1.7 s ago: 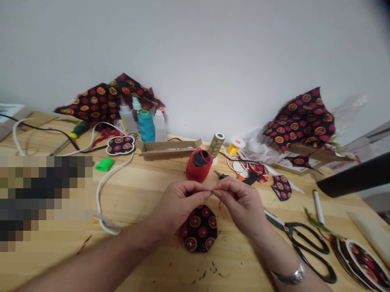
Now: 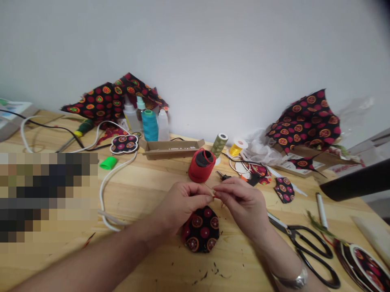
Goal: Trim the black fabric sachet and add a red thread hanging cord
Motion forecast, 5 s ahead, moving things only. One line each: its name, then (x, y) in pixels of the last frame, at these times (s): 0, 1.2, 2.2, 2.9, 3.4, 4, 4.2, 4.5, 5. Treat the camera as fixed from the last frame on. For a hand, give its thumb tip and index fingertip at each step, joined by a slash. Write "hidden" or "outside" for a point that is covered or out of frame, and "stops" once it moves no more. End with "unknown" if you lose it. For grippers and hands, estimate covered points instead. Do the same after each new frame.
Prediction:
red braided cord: (213, 193) (210, 197) (211, 191) (208, 190) (208, 192) (209, 193) (209, 195) (218, 199) (211, 189)
thin red thread: (222, 204) hidden (212, 194) (208, 195) (206, 199) (213, 201) (216, 201) (219, 202) (212, 193)
left hand: (215, 197)/(215, 201) (211, 197)/(217, 202) (210, 189)/(212, 193) (209, 189)/(209, 196) (208, 191)/(210, 197) (208, 192)/(212, 198) (211, 198)/(218, 202) (215, 201)/(221, 203) (209, 188)/(211, 192)
right hand: (218, 191)/(212, 191) (217, 202)/(210, 204) (214, 198)/(208, 200) (212, 202)/(204, 205) (211, 206)/(204, 211) (214, 203)/(209, 202) (217, 202)/(211, 200) (221, 192)/(215, 195) (216, 197)/(211, 200)

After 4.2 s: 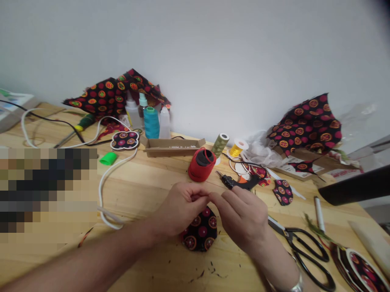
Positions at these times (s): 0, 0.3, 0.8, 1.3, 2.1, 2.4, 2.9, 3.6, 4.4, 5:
red braided cord: (208, 195) (217, 199) (211, 188) (209, 188) (209, 192) (216, 198) (212, 188) (211, 189) (212, 194) (208, 184)
thin red thread: (215, 200) (219, 201) (212, 192) (208, 193) hidden hidden (212, 192) (209, 194) (214, 197) (208, 191)
left hand: (210, 197)/(217, 202) (214, 200)/(221, 203) (209, 187)/(211, 191) (208, 188)/(209, 193) (208, 193)/(212, 198) (214, 199)/(222, 202) (210, 189)/(212, 192) (210, 189)/(214, 193) (212, 191)/(213, 197) (207, 184)/(207, 191)
right hand: (216, 202)/(210, 199) (220, 192)/(215, 194) (215, 196)/(210, 199) (213, 202)/(203, 198) (215, 202)/(211, 200) (222, 195)/(213, 196) (216, 197)/(209, 199) (214, 198)/(206, 201) (214, 189)/(215, 195) (210, 194)/(205, 200)

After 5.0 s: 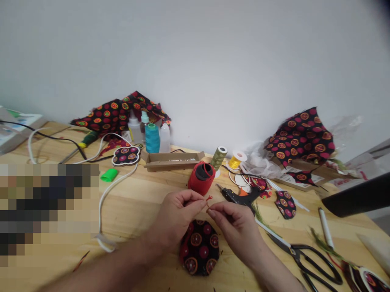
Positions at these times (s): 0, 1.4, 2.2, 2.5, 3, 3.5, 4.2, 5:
right hand: (211, 210)/(206, 217) (216, 208)/(214, 213) (213, 211)/(209, 218) (214, 211)/(209, 217) (213, 213)/(207, 220) (212, 213)/(207, 222) (213, 214)/(205, 220) (215, 220)/(212, 229)

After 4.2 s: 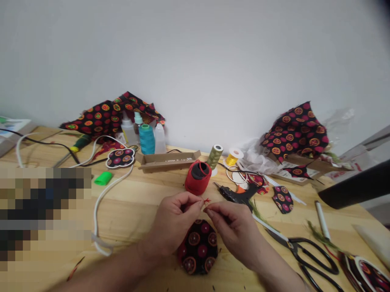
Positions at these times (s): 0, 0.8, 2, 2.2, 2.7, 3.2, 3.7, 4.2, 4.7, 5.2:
red braided cord: (206, 201) (207, 204) (208, 200) (207, 200) (205, 202) (212, 214) (208, 198) (206, 198) (209, 205) (211, 209)
left hand: (203, 200)/(206, 208) (203, 205)/(207, 212) (205, 201)/(209, 206) (204, 201)/(209, 207) (204, 203)/(207, 211) (211, 213)/(219, 221) (204, 201)/(209, 205) (206, 200)/(209, 203) (211, 207)/(214, 213) (212, 210)/(215, 214)
right hand: (210, 213)/(203, 220) (213, 219)/(210, 228) (212, 209)/(206, 217) (210, 212)/(208, 224) (212, 217)/(212, 230) (219, 206)/(210, 210) (212, 208)/(206, 215) (207, 209)/(200, 214) (210, 202)/(210, 204) (210, 202)/(213, 208)

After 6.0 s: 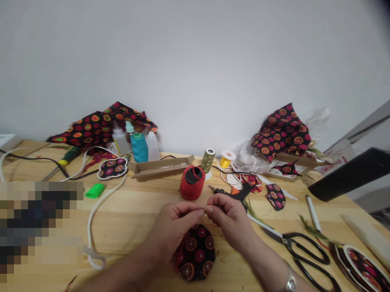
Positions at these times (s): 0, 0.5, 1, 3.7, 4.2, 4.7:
red braided cord: (205, 211) (203, 206) (198, 202) hidden hidden outside
thin red thread: hidden (205, 211) (199, 209) (184, 228) (173, 229) (230, 246)
left hand: (207, 211)/(210, 213) (202, 205)/(205, 210) (197, 201)/(200, 208) unknown
right hand: (205, 206)/(208, 213) (204, 205)/(202, 210) (201, 214)/(196, 222) outside/(156, 249) (192, 136)/(190, 138) (271, 261)/(237, 242)

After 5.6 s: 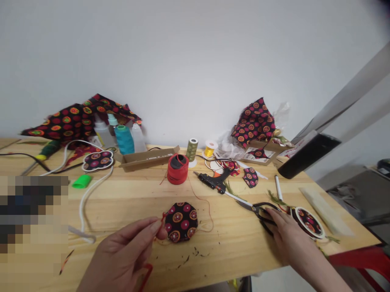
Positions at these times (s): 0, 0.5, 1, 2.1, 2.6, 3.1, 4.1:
red braided cord: (146, 246) (146, 244) (138, 242) (148, 237) (149, 237) (149, 237) (153, 228)
large black-handled scissors: (262, 213) (278, 235) (194, 282) (177, 251) (178, 249) (180, 247) (183, 246)
right hand: (276, 224)/(265, 209) (284, 246)/(279, 239) (227, 252)/outside (203, 235)/(166, 268) (201, 238)/(166, 267) (203, 233)/(170, 262) (202, 237)/(169, 261)

